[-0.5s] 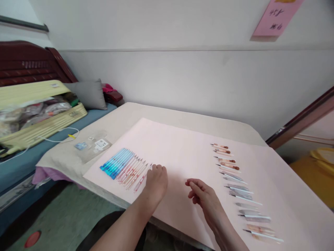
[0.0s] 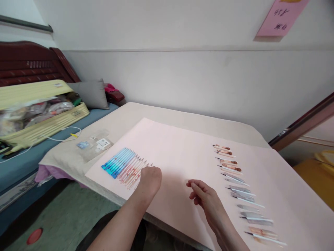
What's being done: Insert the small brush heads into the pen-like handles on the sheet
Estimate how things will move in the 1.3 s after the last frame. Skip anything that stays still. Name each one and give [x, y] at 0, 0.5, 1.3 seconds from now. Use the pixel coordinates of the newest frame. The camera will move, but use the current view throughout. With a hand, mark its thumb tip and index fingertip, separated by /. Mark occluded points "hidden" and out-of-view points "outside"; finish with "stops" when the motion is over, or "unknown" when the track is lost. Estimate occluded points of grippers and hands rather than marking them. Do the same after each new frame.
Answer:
right hand: [191, 182]/[188, 183] [191, 185]/[188, 184] [184, 189]/[186, 176]

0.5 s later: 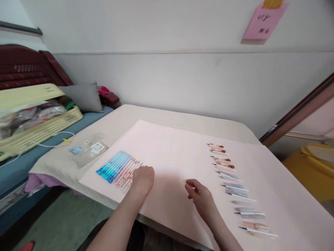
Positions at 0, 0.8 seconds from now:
right hand: [187, 185]/[184, 184] [180, 189]/[182, 177]

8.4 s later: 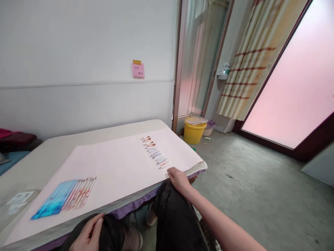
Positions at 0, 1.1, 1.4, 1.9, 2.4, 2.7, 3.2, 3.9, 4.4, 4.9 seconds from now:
pale pink pen tip section: hidden [165, 168] [154, 169] [138, 175] [134, 174] [132, 175] [130, 174] [128, 173] [131, 173] [131, 173]
white refill with dark tip: [164, 165] [164, 165] [164, 165] [164, 165] [164, 165] [165, 168] [144, 174] [138, 176] stops
left hand: [104, 220]/[105, 214] [129, 210]/[132, 210] [139, 184]/[140, 185] [141, 174]/[140, 174] [136, 173]/[136, 174] [135, 174]/[133, 175] [133, 174]/[131, 174] [130, 172]/[129, 173] [134, 172]/[134, 173] [136, 172]/[135, 173]
right hand: [169, 175]/[167, 174] [169, 168]/[168, 168] [159, 170]/[157, 170] [141, 176]/[142, 177] [171, 165]/[168, 160] [170, 167]/[169, 168] [154, 175]/[153, 176] [147, 176]/[147, 178] [141, 175]/[141, 178] [142, 177]/[141, 178]

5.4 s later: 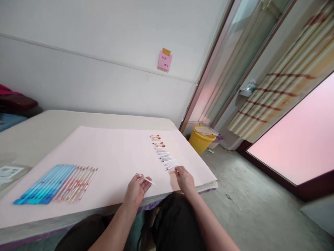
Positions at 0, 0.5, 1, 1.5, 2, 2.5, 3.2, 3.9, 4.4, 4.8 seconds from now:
pale pink pen tip section: [140, 176] [139, 177] [136, 176] [134, 175] stops
white refill with dark tip: [149, 181] [148, 181] [146, 179] [144, 179] [141, 177] hidden hidden hidden hidden hidden
pink patterned pen barrel: [173, 172] [173, 174] [158, 182] [155, 183] [149, 181] [145, 179] [145, 180] [142, 183] stops
left hand: [145, 176]/[142, 177] [144, 176]/[142, 177] [140, 175]/[138, 176] [139, 174]/[137, 175] [139, 173]/[138, 174] [137, 174]/[135, 175] [139, 175]/[137, 176] [136, 174]/[135, 173] [135, 172]/[133, 172] [134, 172]/[132, 171]
right hand: [175, 172]/[173, 172] [178, 175]/[177, 177] [164, 185]/[162, 185] [161, 186]/[159, 186] [154, 183]/[152, 186] [150, 182]/[148, 181] [151, 184]/[148, 184] [147, 186]/[145, 189] [145, 188]/[143, 188] [145, 188]/[143, 188]

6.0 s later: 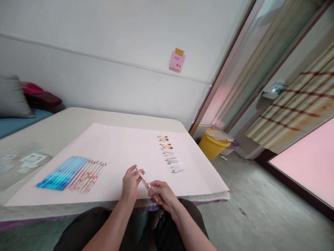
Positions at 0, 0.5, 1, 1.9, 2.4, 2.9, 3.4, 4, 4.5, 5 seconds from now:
pale pink pen tip section: [138, 172] [137, 173] [140, 172] [138, 173] [138, 173] [142, 168] [110, 163] stops
pink patterned pen barrel: [148, 185] [146, 182] [149, 185] [145, 184] [146, 185] [146, 184] hidden hidden hidden [98, 181]
left hand: [140, 171]/[136, 166] [138, 171]/[135, 168] [141, 170]/[138, 166] [138, 171]/[135, 168] [139, 170]/[134, 168] [147, 176]/[144, 170] [103, 173]/[106, 171] [103, 172]/[103, 172] [119, 168]/[118, 172] [148, 175]/[148, 177]
right hand: [151, 186]/[150, 187] [149, 185]/[149, 186] [153, 184]/[149, 190] [148, 189]/[147, 187] [149, 191]/[149, 193] [147, 186]/[146, 192] [152, 179]/[150, 183] [154, 180]/[152, 183] [178, 169]/[174, 169] [186, 173]/[183, 173]

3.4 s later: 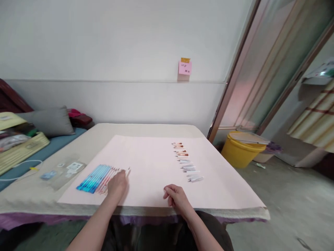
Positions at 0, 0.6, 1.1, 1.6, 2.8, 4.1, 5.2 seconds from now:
translucent gray pen section: [197, 180] [197, 180] [191, 178] hidden [171, 182] [170, 176] [151, 161]
white refill with dark tip: [195, 178] [195, 178] [195, 178] [195, 178] [195, 178] [178, 172] [160, 166]
left hand: [123, 180]/[126, 178] [123, 178]/[123, 179] [136, 175]/[135, 179] [163, 183]/[163, 185] [169, 175]/[168, 176] [171, 174]/[171, 176] [153, 160]/[152, 160]
right hand: [166, 187]/[165, 192] [168, 188]/[167, 191] [193, 177]/[189, 177] [204, 183]/[202, 182] [205, 183]/[201, 180] [179, 176]/[181, 178] [164, 169]/[162, 173]

